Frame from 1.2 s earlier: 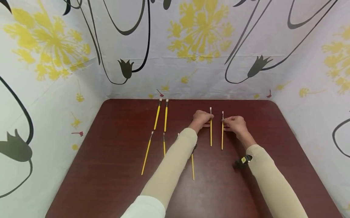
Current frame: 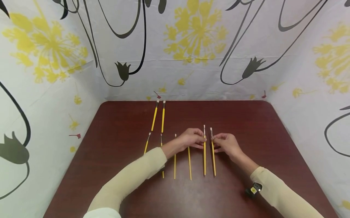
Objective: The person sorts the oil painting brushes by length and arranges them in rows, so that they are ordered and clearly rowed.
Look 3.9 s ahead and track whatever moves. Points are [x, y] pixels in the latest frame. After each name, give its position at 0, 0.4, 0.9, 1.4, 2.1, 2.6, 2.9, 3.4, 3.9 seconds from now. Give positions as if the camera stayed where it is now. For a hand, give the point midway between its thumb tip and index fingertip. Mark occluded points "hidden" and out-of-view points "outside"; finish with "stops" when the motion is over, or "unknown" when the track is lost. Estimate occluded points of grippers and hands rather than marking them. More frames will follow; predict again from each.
yellow-handled paintbrush: [205, 151] [202, 155] [204, 156] stops
yellow-handled paintbrush: [213, 152] [213, 157] [215, 156] [218, 157] [217, 159] stops
left hand: [209, 139] [206, 144] [208, 145] [207, 145] stops
right hand: [215, 139] [214, 144] [216, 143] [218, 145] stops

